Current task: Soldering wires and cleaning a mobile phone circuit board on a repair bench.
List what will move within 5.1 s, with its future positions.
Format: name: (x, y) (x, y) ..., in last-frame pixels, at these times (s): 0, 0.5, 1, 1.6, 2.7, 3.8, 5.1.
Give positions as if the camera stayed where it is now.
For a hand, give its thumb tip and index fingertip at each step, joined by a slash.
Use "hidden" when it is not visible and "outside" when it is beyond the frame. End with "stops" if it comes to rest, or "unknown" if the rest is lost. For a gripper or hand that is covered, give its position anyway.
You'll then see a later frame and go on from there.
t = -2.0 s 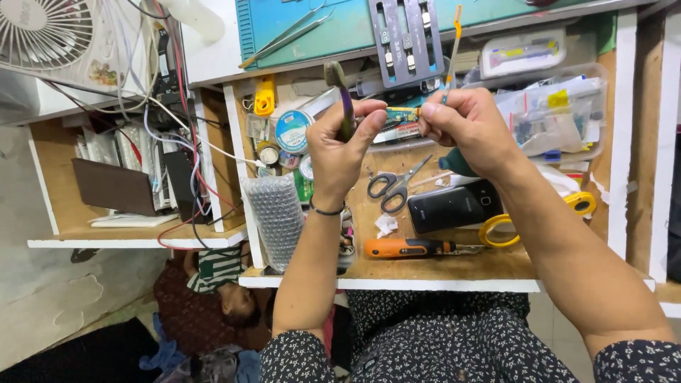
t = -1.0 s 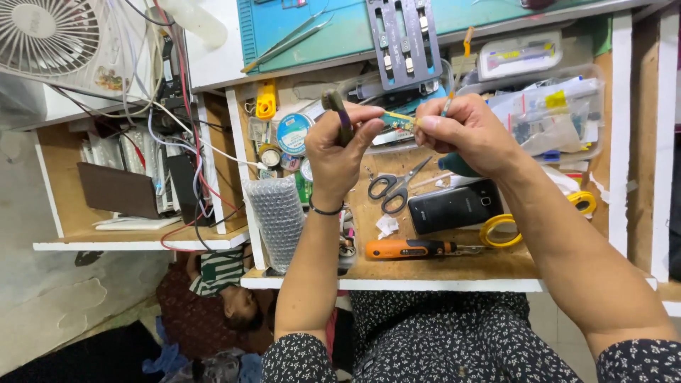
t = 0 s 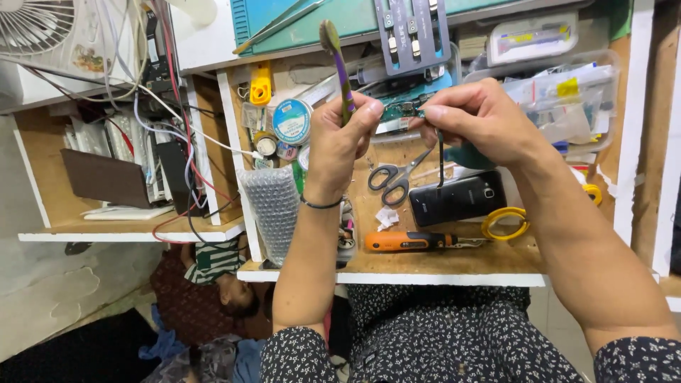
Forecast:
purple and green toothbrush: (345, 89) (351, 90) (366, 79) (392, 78) (405, 89) (344, 79) (369, 83)
small circuit board with flex cable: (413, 109) (416, 105) (436, 72) (449, 59) (445, 59) (435, 75) (449, 56)
left hand: (377, 104)/(379, 111) (381, 105)/(384, 112) (366, 93)/(373, 55) (387, 98)/(386, 76) (400, 108)/(401, 88) (358, 98)/(362, 102) (372, 99)/(373, 84)
right hand: (427, 111)/(423, 132) (430, 108)/(425, 128) (455, 75)/(449, 92) (466, 63)/(457, 80) (469, 52)/(454, 80) (494, 80)/(474, 79) (466, 75)/(457, 101)

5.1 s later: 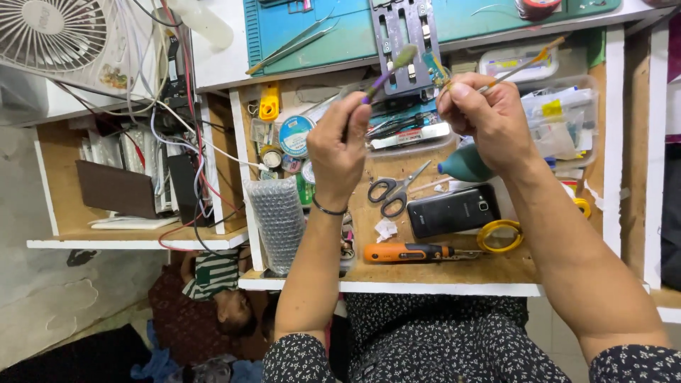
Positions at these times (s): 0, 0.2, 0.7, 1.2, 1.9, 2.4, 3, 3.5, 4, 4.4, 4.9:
purple and green toothbrush: (368, 98) (362, 108) (384, 126) (371, 107) (383, 112) (399, 102) (473, 91) (489, 84) (456, 99) (449, 104) (446, 105)
small circuit board with flex cable: (439, 74) (423, 100) (432, 119) (415, 98) (425, 104) (406, 128) (436, 96) (443, 84) (413, 115) (408, 126) (406, 127)
translucent plastic squeeze bottle: (205, 21) (205, 21) (205, 21) (205, 21) (205, 21) (205, 21) (205, 21) (192, 25) (360, 192) stops
left hand: (370, 111)/(372, 99) (384, 122)/(368, 94) (400, 126)/(392, 114) (397, 119)/(395, 123) (406, 129)/(405, 132) (385, 111)/(412, 113) (258, 52)/(217, 28) (218, 18)/(188, 16) (375, 207)/(352, 196) (386, 208)/(357, 196) (384, 207)/(347, 199)
right hand: (455, 91)/(448, 114) (442, 105)/(439, 132) (439, 115)/(440, 149) (432, 95)/(416, 109) (439, 95)/(441, 110) (416, 109)/(407, 122) (453, 80)/(448, 96) (462, 68)/(461, 84) (425, 99)/(430, 109) (416, 109)/(417, 126) (414, 109)/(417, 125)

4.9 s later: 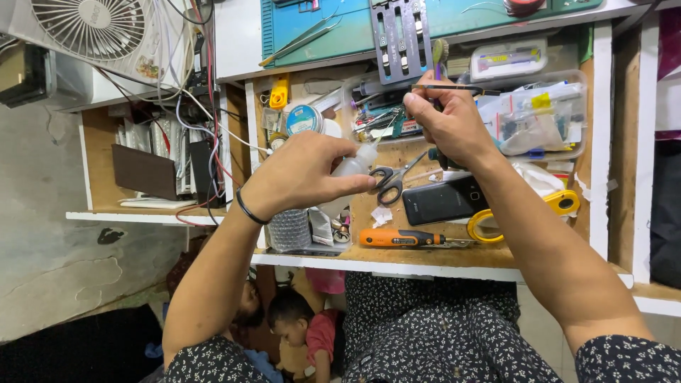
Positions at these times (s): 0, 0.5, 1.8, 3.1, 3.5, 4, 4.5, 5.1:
purple and green toothbrush: (439, 96) (449, 92) (354, 81) (391, 108) (390, 107) (390, 112) (355, 96) (392, 113)
small circuit board with flex cable: (403, 117) (412, 106) (436, 81) (435, 78) (441, 72) (439, 78) (433, 85) (455, 88)
translucent plastic squeeze bottle: (351, 168) (294, 118) (222, 28) stops
left hand: (373, 184)/(342, 177) (306, 120)/(301, 100) (371, 112)/(363, 74) (391, 126)/(388, 102) (389, 125)/(387, 103) (386, 130)/(383, 108) (358, 111)/(354, 95) (391, 130)/(387, 108)
right hand: (409, 99)/(412, 114) (422, 89)/(429, 101) (455, 68)/(438, 54) (443, 73)/(430, 81) (458, 64)/(449, 78) (449, 71)/(444, 86) (452, 75)/(442, 78) (466, 70)/(456, 78)

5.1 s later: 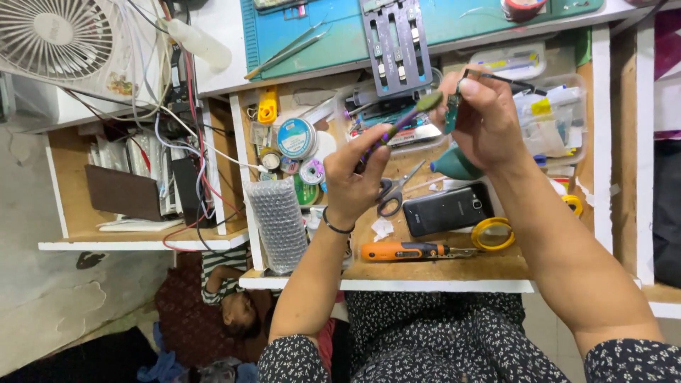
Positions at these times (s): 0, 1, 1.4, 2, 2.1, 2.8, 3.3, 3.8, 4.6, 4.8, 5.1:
purple and green toothbrush: (389, 133) (403, 128) (403, 126) (366, 113) (388, 135) (378, 122) (394, 128) (394, 129) (403, 124) (393, 117) (409, 125)
small circuit board with flex cable: (453, 106) (452, 106) (452, 104) (447, 109) (448, 106) (450, 108) (447, 107) (453, 93) (449, 95) (457, 92) (457, 91)
left hand: (389, 150)/(385, 128) (398, 145)/(398, 124) (400, 142)/(398, 121) (368, 128)/(359, 110) (383, 148)/(381, 137) (377, 137)/(374, 117) (390, 143)/(389, 122) (395, 145)/(389, 123) (407, 141)/(399, 116) (397, 138)/(388, 117) (410, 143)/(403, 118)
right hand: (465, 88)/(454, 97) (452, 77)/(450, 93) (452, 73)/(451, 89) (447, 83)/(451, 100) (447, 80)/(445, 98) (450, 81)/(453, 100) (448, 79)/(447, 95) (465, 73)/(468, 85) (461, 80)/(463, 90) (474, 74)/(476, 88) (472, 74)/(475, 86)

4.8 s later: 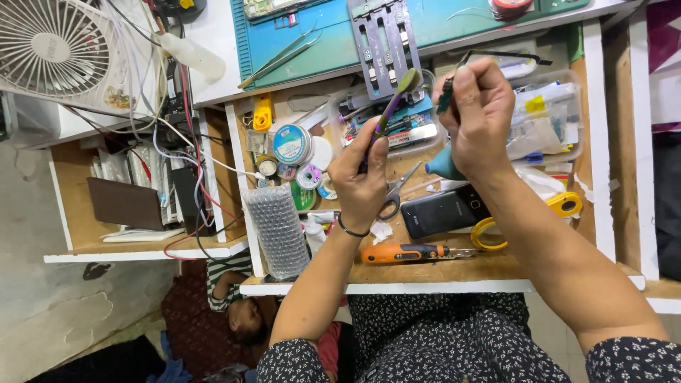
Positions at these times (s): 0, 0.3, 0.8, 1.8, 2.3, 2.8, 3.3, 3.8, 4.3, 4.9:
purple and green toothbrush: (383, 121) (399, 128) (400, 130) (392, 124) (402, 129) (399, 132) (403, 131) (405, 130) (411, 129) (367, 122)
small circuit board with flex cable: (446, 94) (445, 93) (443, 96) (448, 94) (442, 98) (436, 102) (453, 98) (443, 101) (451, 96) (407, 111)
left hand: (388, 142)/(378, 121) (401, 146)/(393, 122) (402, 147)/(395, 124) (398, 141)/(387, 117) (405, 145)/(396, 122) (406, 148)/(395, 124) (408, 146)/(397, 124) (410, 145)/(399, 122) (415, 146)/(406, 122) (399, 134)/(380, 130)
right hand: (462, 74)/(465, 89) (460, 74)/(464, 86) (458, 79)/(463, 91) (465, 76)/(468, 90) (461, 79)/(462, 92) (450, 86)/(453, 100) (470, 78)/(473, 92) (459, 83)/(462, 94) (469, 78)/(468, 90) (420, 99)/(412, 114)

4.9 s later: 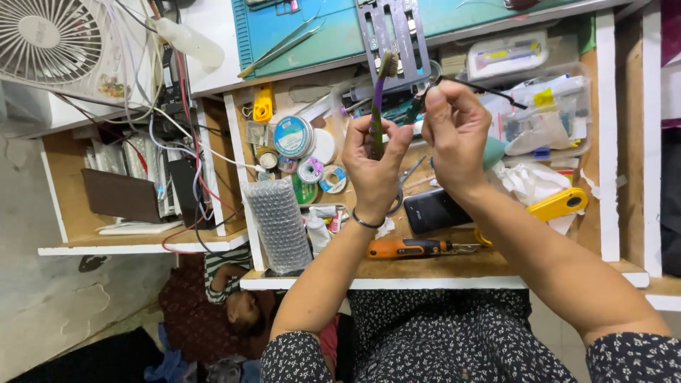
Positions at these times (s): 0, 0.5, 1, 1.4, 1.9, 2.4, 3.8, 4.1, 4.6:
purple and green toothbrush: (377, 113) (355, 110) (396, 121) (398, 124) (376, 116) (362, 103) (464, 75) (458, 80) (427, 100)
small circuit board with flex cable: (419, 103) (408, 116) (449, 89) (455, 83) (450, 92) (440, 104) (437, 100) (427, 100) (401, 136)
translucent plastic squeeze bottle: (194, 44) (194, 44) (194, 44) (194, 44) (194, 44) (194, 44) (194, 44) (194, 44) (207, 81)
left hand: (409, 127)/(390, 122) (387, 128)/(367, 128) (395, 135)/(394, 115) (396, 136)/(392, 119) (376, 129)/(376, 114) (362, 112)/(363, 104) (358, 116)/(348, 88) (213, 27)/(146, 12) (218, 72)/(199, 51)
right hand: (433, 91)/(424, 107) (429, 104)/(407, 129) (460, 74)/(451, 110) (474, 69)/(460, 100) (478, 66)/(471, 104) (463, 74)/(462, 119) (444, 88)/(450, 94) (434, 89)/(438, 99) (397, 131)/(402, 138)

